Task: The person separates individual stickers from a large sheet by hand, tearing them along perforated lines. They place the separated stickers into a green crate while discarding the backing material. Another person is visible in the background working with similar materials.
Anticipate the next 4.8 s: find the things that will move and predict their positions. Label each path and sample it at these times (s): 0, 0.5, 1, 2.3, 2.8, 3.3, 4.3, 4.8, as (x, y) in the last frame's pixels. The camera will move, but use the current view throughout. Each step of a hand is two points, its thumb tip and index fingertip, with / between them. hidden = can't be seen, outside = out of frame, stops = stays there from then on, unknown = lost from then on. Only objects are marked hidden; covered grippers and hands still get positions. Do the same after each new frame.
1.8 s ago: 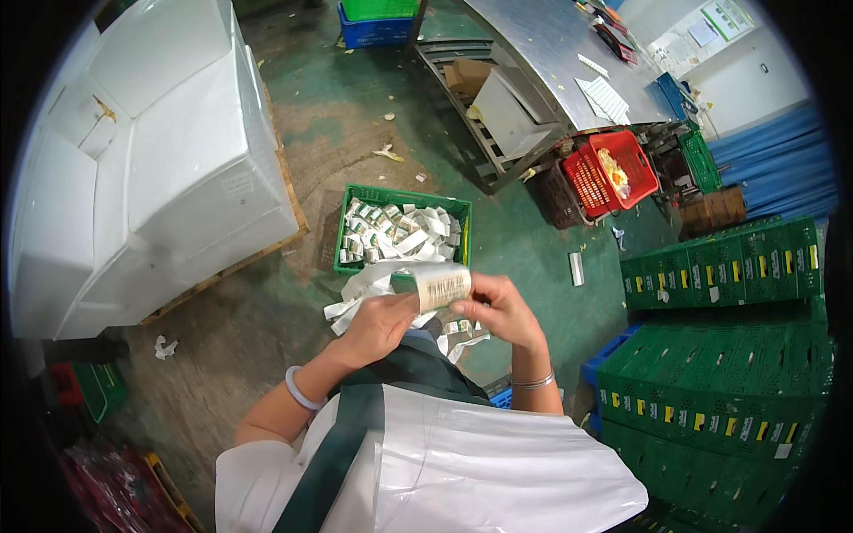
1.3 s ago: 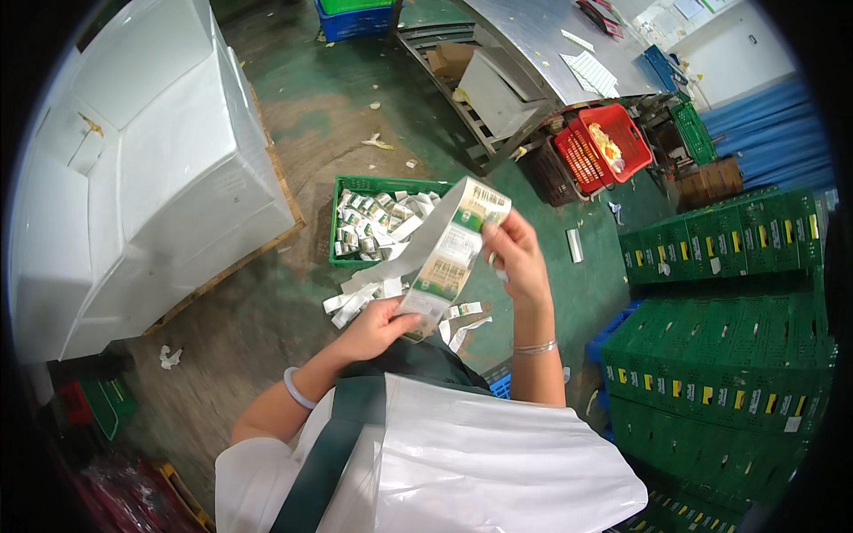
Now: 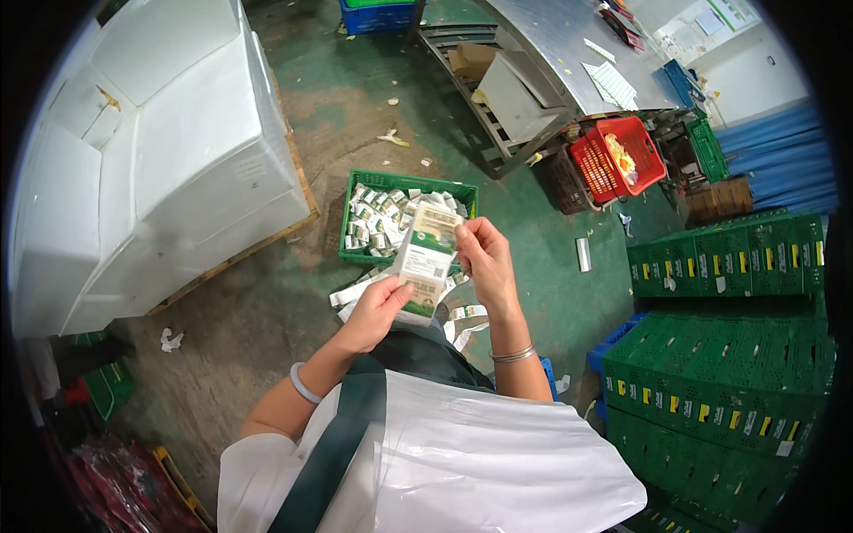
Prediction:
long strip of green and beige labels: (428, 260) (354, 267) (359, 268) (382, 257) (442, 281) (516, 423) (382, 380) (481, 427)
large white sheet of round stickers: (500, 460) (500, 460) (500, 460) (500, 460) (500, 460) (500, 460) (408, 449) (472, 477)
left hand: (411, 286)/(425, 282) (361, 278)/(364, 261) (344, 269)/(356, 267) (390, 268)/(398, 254) (473, 322)/(491, 293) (522, 513)/(518, 531) (413, 388)/(410, 381) (489, 436)/(488, 431)
right hand: (457, 230)/(459, 241) (376, 254)/(381, 254) (376, 249)/(382, 258) (405, 246)/(414, 239) (449, 351)/(439, 334) (624, 488)/(630, 456) (453, 429)/(462, 429) (522, 473)/(525, 474)

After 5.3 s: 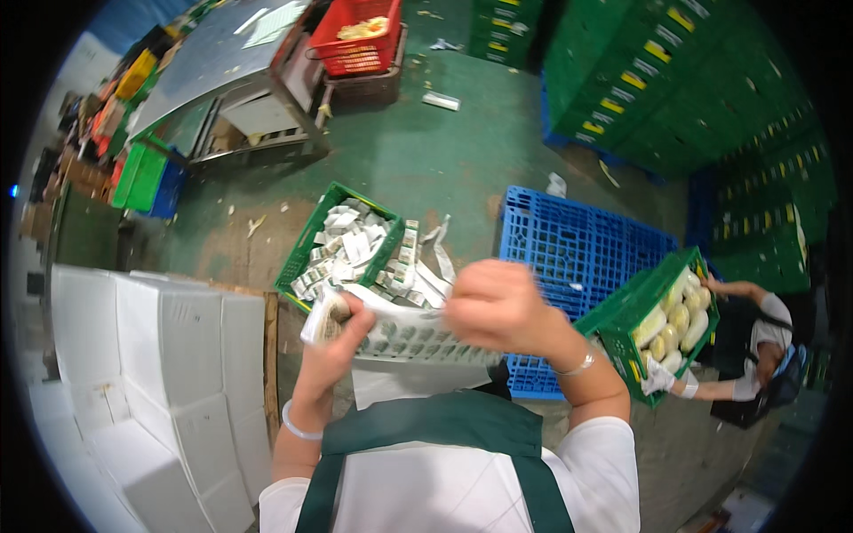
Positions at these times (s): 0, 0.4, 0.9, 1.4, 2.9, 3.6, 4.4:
long strip of green and beige labels: (327, 317) (224, 438) (273, 323) (338, 308) (304, 303) (303, 299) (326, 295)
large white sheet of round stickers: (416, 346) (413, 468) stops
left hand: (372, 320)/(368, 324) (290, 515)/(287, 480) (246, 325)/(286, 278) (347, 332)/(345, 317) (301, 312)/(319, 311) (300, 300)/(314, 288) (338, 314)/(342, 297)
right hand: (465, 310)/(472, 305) (523, 197)/(512, 218) (295, 328)/(306, 320) (357, 311)/(361, 303) (319, 303)/(330, 298) (323, 288)/(326, 273) (327, 275)/(336, 275)

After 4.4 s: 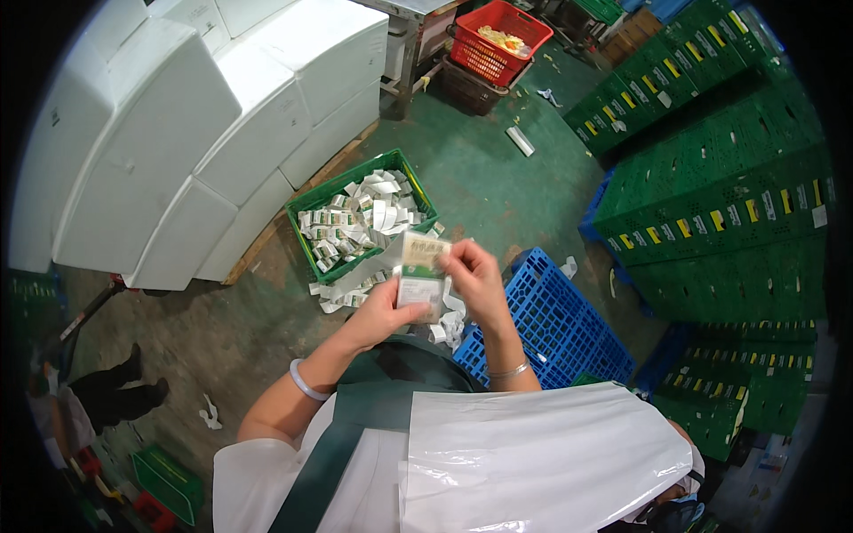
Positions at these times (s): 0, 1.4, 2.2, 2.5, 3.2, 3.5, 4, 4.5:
long strip of green and beige labels: (421, 273) (288, 390) (321, 268) (316, 261) (338, 250) (314, 316) (312, 289) (379, 265)
large white sheet of round stickers: (540, 457) (518, 438) (460, 302) (452, 306) (450, 323) (470, 349) (516, 455) (516, 455)
left hand: (424, 296)/(430, 281) (410, 472)/(421, 469) (389, 276)/(382, 251) (370, 251)/(364, 250) (383, 253)/(376, 246) (375, 317)/(372, 315) (358, 361)/(412, 309) (392, 266)/(428, 238)
right hand: (440, 259)/(443, 262) (644, 449)/(657, 445) (562, 289)/(574, 284) (551, 283)/(556, 279) (526, 294)/(540, 288) (599, 330)/(602, 319) (547, 267)/(535, 274) (424, 259)/(450, 254)

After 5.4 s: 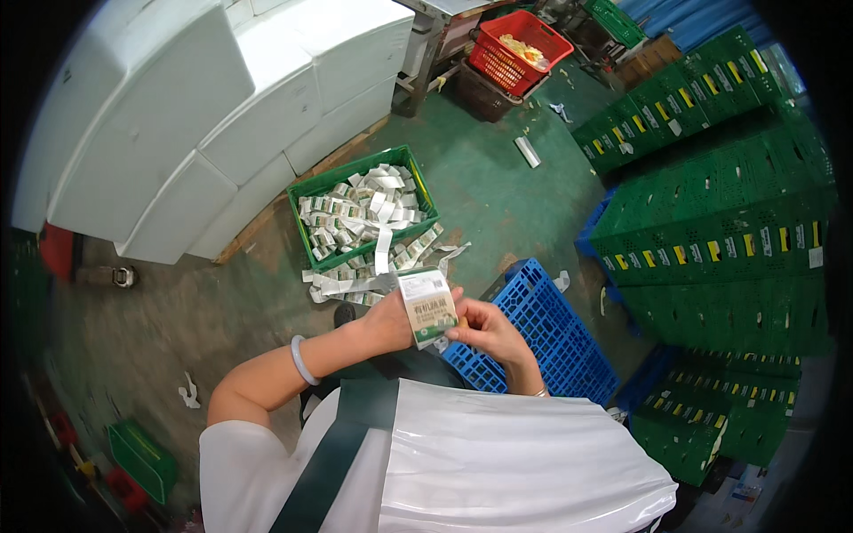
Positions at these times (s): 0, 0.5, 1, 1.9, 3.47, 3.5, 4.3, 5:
long strip of green and beige labels: (426, 305) (463, 258) (425, 258) (426, 262) (439, 291) (439, 291) (349, 270) (379, 258)
large white sheet of round stickers: (520, 460) (520, 460) (520, 460) (520, 460) (520, 460) (520, 460) (476, 334) (448, 337)
left hand: (440, 321)/(458, 299) (420, 321)/(426, 301) (416, 268)/(430, 251) (412, 292)/(421, 283) (455, 367)/(464, 363) (455, 361)/(464, 361) (411, 282)/(402, 266) (421, 270)/(413, 253)
right hand: (448, 330)/(447, 324) (491, 257)/(484, 237) (461, 271)/(473, 260) (463, 229)/(457, 240) (455, 235)/(452, 242) (468, 234)/(463, 237) (580, 318)/(584, 319) (488, 300)/(492, 295)

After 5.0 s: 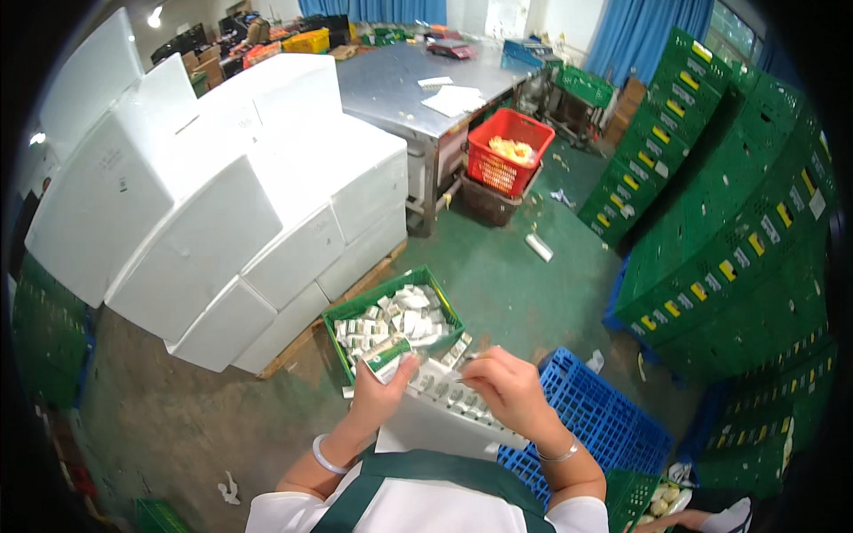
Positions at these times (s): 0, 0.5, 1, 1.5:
long strip of green and beige labels: (386, 357) (392, 358) (324, 408) (404, 351)
large white sheet of round stickers: (446, 413) (459, 412) (535, 500) (535, 500)
left hand: (418, 363)/(413, 352) (424, 369)/(422, 358) (390, 473)/(426, 440) (421, 361)/(429, 330)
right hand: (467, 377)/(467, 372) (506, 371)/(512, 373) (592, 307)/(581, 320) (444, 351)/(454, 354)

